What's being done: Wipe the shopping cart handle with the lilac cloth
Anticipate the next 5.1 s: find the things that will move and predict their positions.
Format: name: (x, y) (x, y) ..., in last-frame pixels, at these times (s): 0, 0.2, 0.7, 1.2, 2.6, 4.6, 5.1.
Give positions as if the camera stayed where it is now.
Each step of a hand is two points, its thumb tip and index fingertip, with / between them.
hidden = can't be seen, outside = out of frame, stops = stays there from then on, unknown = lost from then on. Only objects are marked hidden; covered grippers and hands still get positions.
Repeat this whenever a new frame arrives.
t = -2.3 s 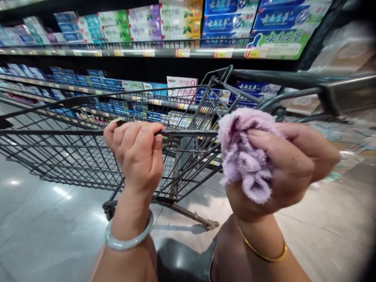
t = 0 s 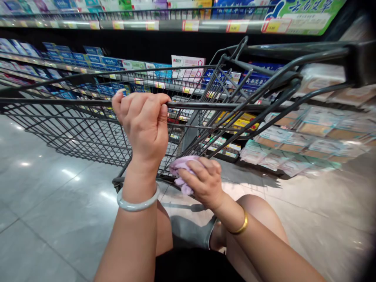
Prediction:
lilac cloth: (184, 172) (181, 173) (173, 176) (169, 188) (250, 140) (229, 140) (216, 145)
dark metal shopping cart: (167, 125) (169, 124) (169, 125) (169, 125) (168, 124) (210, 126) (213, 125)
left hand: (168, 103)/(172, 102) (166, 104)/(170, 102) (167, 104)/(170, 103) (166, 104)/(170, 103) (167, 93)/(166, 105) (234, 95)/(217, 119) (237, 96)/(216, 121)
right hand: (183, 176)/(179, 172) (180, 178)/(175, 173) (172, 185)/(168, 181) (166, 189)/(165, 184) (246, 141)/(248, 130) (220, 136)/(226, 124) (213, 130)/(216, 126)

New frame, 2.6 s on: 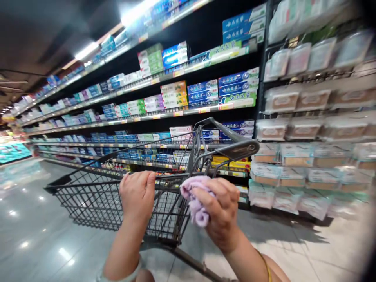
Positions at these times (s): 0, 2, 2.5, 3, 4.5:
lilac cloth: (197, 199) (197, 197) (194, 200) (198, 191) (229, 191)
dark metal shopping cart: (156, 192) (169, 196) (170, 196) (168, 196) (164, 197)
left hand: (154, 174)/(156, 178) (176, 180)/(180, 186) (176, 181)/(180, 188) (178, 181)/(179, 191) (176, 181)/(175, 193)
right hand: (197, 200)/(193, 193) (190, 194)/(194, 184) (190, 188)/(193, 183) (191, 191)/(195, 179) (225, 186)/(228, 178)

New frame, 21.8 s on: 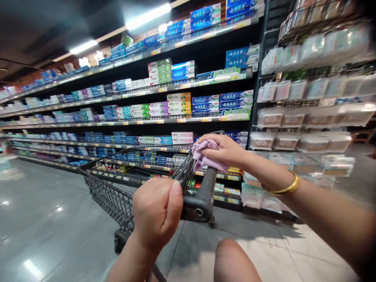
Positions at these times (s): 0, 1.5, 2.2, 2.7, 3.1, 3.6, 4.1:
lilac cloth: (206, 154) (127, 183) (139, 173) (138, 175) (171, 161) (163, 158) (174, 161)
dark metal shopping cart: (150, 192) hidden (145, 195) (139, 200) (138, 192) (137, 190) (136, 194)
right hand: (204, 156)/(195, 153) (130, 182)/(123, 171) (140, 170)/(134, 162) (141, 173)/(136, 162) (163, 152)/(156, 147) (160, 153)/(157, 148) (167, 176)/(162, 161)

